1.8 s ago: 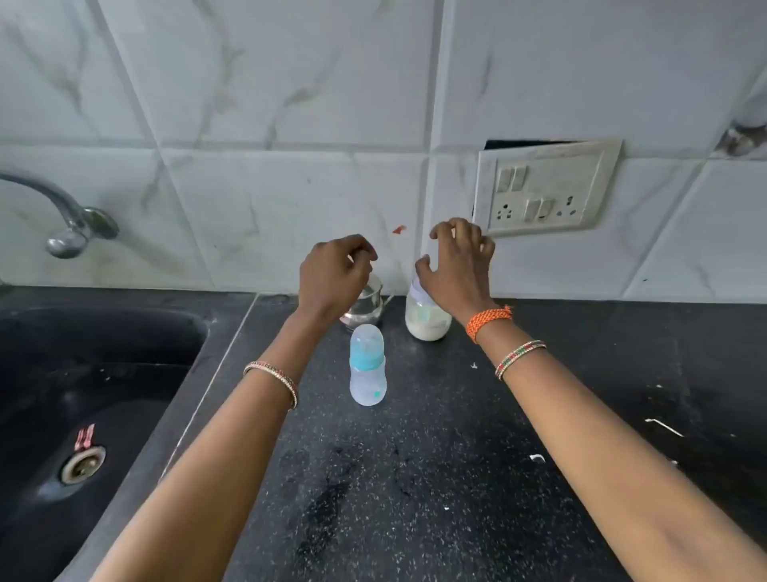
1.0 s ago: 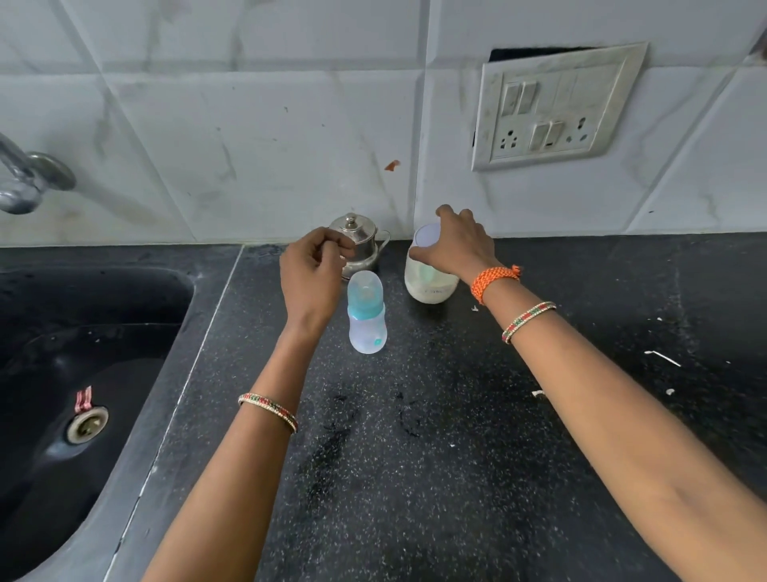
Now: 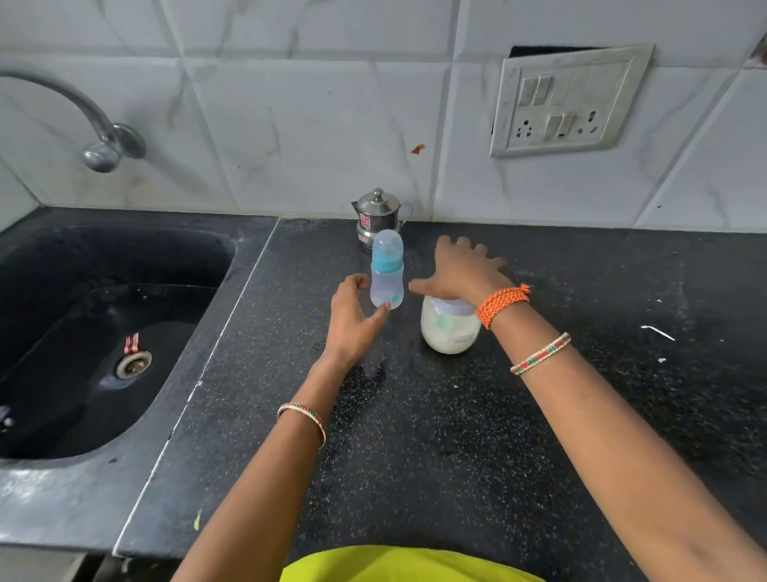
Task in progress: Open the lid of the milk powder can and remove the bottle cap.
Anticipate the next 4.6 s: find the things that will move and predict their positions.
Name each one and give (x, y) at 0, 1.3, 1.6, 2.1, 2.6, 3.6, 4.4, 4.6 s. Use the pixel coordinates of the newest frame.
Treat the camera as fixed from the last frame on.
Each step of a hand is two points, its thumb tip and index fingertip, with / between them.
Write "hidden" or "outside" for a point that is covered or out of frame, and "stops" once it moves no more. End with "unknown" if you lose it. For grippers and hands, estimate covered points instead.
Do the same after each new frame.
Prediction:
clear milk powder jar: (449, 328) (425, 339) (421, 342) (421, 341) (423, 341) (426, 326) (449, 291) (449, 291)
lavender jar lid: (451, 304) (414, 295) (414, 306) (413, 303) (412, 308) (432, 278) (463, 365) (460, 368)
left hand: (389, 306)/(370, 280) (440, 336)/(413, 286) (436, 343)/(418, 298) (436, 346)/(419, 301) (436, 345)/(412, 294) (439, 347)/(415, 289) (433, 316)/(428, 280) (361, 288)/(373, 284)
right hand: (410, 286)/(445, 247) (395, 316)/(405, 281) (416, 334)/(390, 293) (399, 313)/(410, 283) (427, 324)/(384, 290) (440, 311)/(410, 263) (455, 393)/(478, 370) (414, 279)/(432, 273)

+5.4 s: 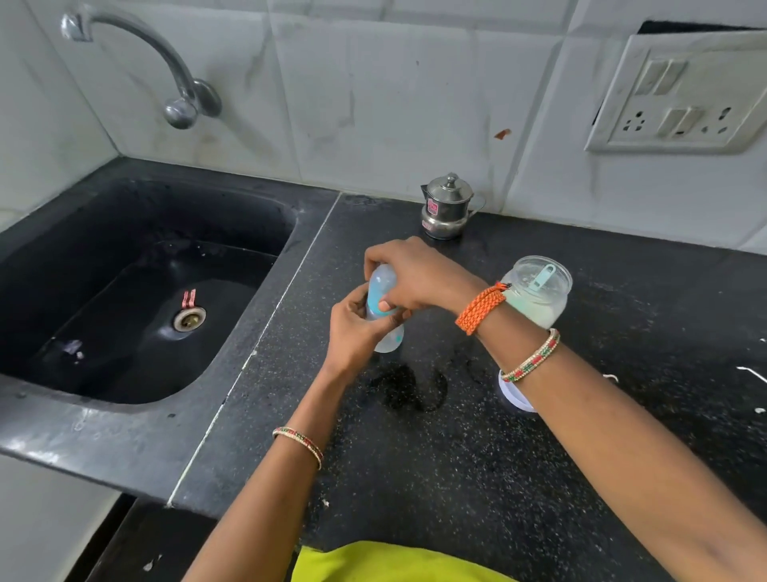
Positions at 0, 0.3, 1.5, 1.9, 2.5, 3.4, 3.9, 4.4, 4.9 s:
translucent baby bottle: (387, 330) (384, 331) (382, 321) (382, 307) (383, 311) (377, 292) (380, 276) (373, 280) (371, 292)
clear dome bottle cap: (383, 280) (379, 281) (435, 296) (438, 296) stops
blue bottle ring with teat: (380, 304) (379, 304) (387, 289) (388, 272) (382, 271) (389, 231) (382, 219) (383, 216) (387, 233)
left hand: (408, 314)/(395, 290) (400, 320)/(391, 295) (399, 324)/(389, 282) (398, 311)/(389, 282) (394, 314)/(396, 290) (402, 288)/(413, 256) (409, 262)/(405, 246) (401, 270)/(415, 254) (402, 286)/(405, 268)
right hand: (382, 305)/(369, 281) (388, 307)/(362, 287) (445, 306)/(437, 268) (366, 274)/(406, 259) (362, 274)/(381, 259) (360, 251)/(344, 244) (377, 220)/(376, 219) (388, 210)/(372, 202) (376, 249)/(376, 231)

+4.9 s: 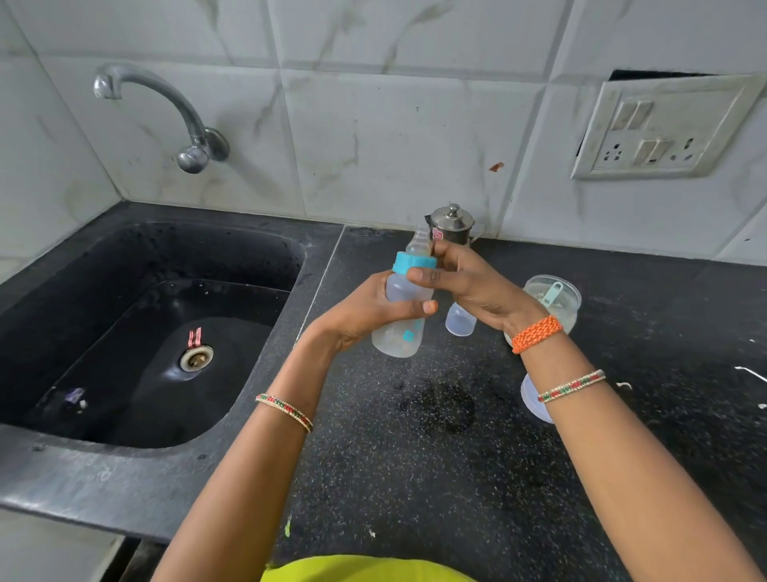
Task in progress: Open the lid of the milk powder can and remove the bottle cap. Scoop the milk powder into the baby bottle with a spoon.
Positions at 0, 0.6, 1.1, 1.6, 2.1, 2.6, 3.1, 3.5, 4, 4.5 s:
blue bottle ring with teat: (415, 260) (448, 348) (460, 373) stops
light green measuring scoop: (550, 295) (550, 295) (550, 295) (544, 304) (550, 299) (542, 301) (566, 289) (573, 291) (552, 302) (555, 302)
left hand: (434, 309)/(433, 293) (417, 341)/(396, 302) (425, 317)/(393, 272) (515, 292)/(518, 261) (503, 319)/(508, 288) (492, 319)/(495, 287) (494, 319)/(498, 288) (486, 320)/(495, 289) (491, 325)/(500, 295) (488, 325)/(496, 296)
right hand: (409, 276)/(401, 260) (438, 361)/(457, 330) (468, 337)/(482, 317) (555, 281)/(570, 290) (566, 287)/(566, 286) (555, 290)/(555, 297) (587, 270)/(586, 284) (600, 279)/(597, 291) (568, 292)/(566, 302) (563, 291)/(572, 296)

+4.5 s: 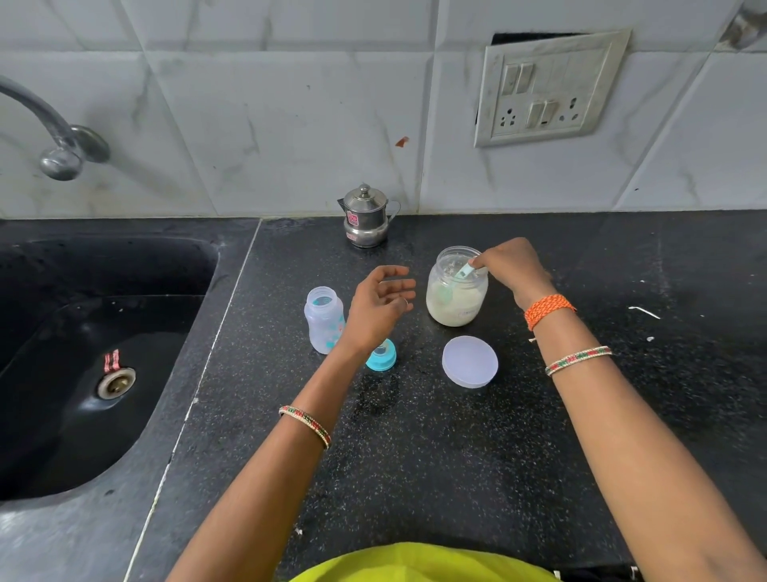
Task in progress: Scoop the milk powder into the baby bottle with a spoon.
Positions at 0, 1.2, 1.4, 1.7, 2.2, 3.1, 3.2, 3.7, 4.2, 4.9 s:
light green measuring scoop: (463, 272) (472, 256) (473, 269) (458, 284) (476, 264) (351, 259) (342, 264) (335, 271) (323, 297) (330, 301)
left hand: (400, 304)/(405, 274) (372, 291)/(377, 263) (409, 316)/(412, 282) (430, 319)/(424, 288) (418, 306)/(416, 273) (277, 322)/(269, 293) (288, 319)/(272, 297) (331, 327)/(301, 296) (339, 325)/(314, 298) (339, 328)/(316, 298)
right hand: (468, 260)/(477, 265) (502, 243)/(494, 251) (493, 254)/(489, 263) (471, 260)/(475, 265) (493, 248)/(496, 256) (365, 243)/(370, 245) (354, 247)/(358, 248) (352, 247)/(355, 253) (335, 291)/(329, 291) (362, 300)/(344, 295)

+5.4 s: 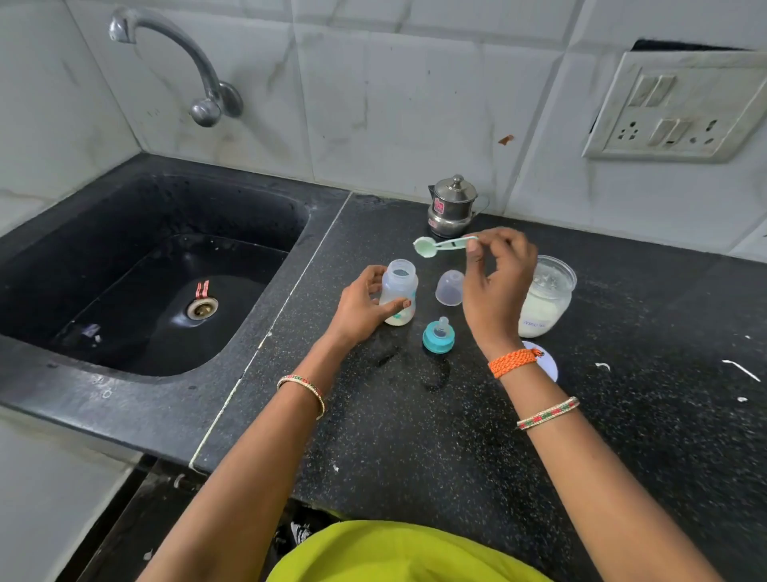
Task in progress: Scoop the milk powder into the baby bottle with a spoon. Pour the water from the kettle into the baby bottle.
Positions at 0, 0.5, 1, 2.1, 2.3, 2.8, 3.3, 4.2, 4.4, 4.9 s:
light green measuring scoop: (442, 245) (576, 254) (550, 279) stops
small steel kettle: (452, 205) (452, 205) (452, 205) (455, 199) (455, 198) (466, 188) (476, 241) (463, 251) (466, 248) (467, 237)
left hand: (409, 303)/(391, 274) (511, 305)/(482, 214) (515, 305)/(501, 231) (431, 176)/(436, 148) (420, 187)/(425, 162) (409, 206)/(416, 179) (401, 277)/(383, 248) (399, 313)/(387, 285) (400, 324)/(390, 289) (397, 324)/(387, 288)
right hand: (474, 238)/(468, 239) (617, 250)/(609, 253) (553, 279)/(550, 270) (481, 206)/(482, 197) (479, 202)/(485, 198) (501, 176)/(504, 174) (509, 200)/(512, 189) (484, 205)/(483, 199) (488, 199)/(488, 190) (489, 187)/(489, 178)

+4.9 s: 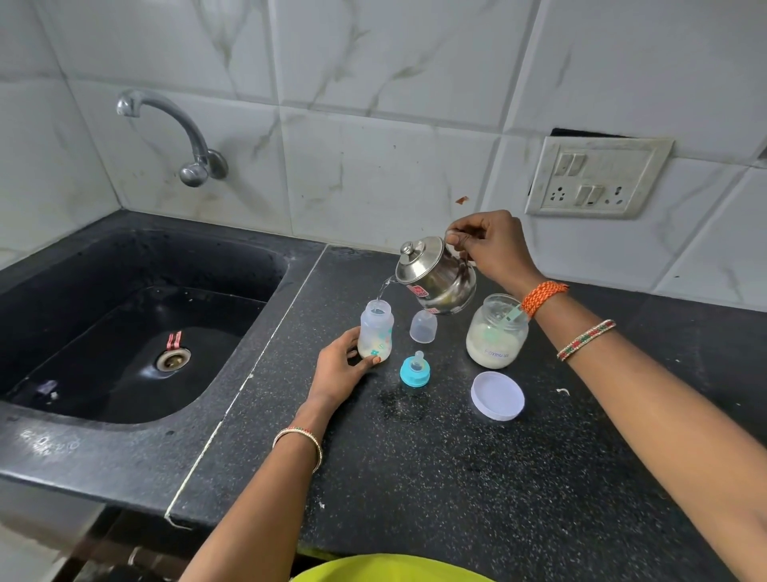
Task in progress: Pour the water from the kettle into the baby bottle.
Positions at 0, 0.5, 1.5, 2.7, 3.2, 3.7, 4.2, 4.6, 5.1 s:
small steel kettle: (436, 275) (439, 272) (444, 263) stops
right hand: (451, 235)/(450, 228) (454, 231)/(452, 225) (457, 222)/(456, 213) (452, 215)/(449, 207) stops

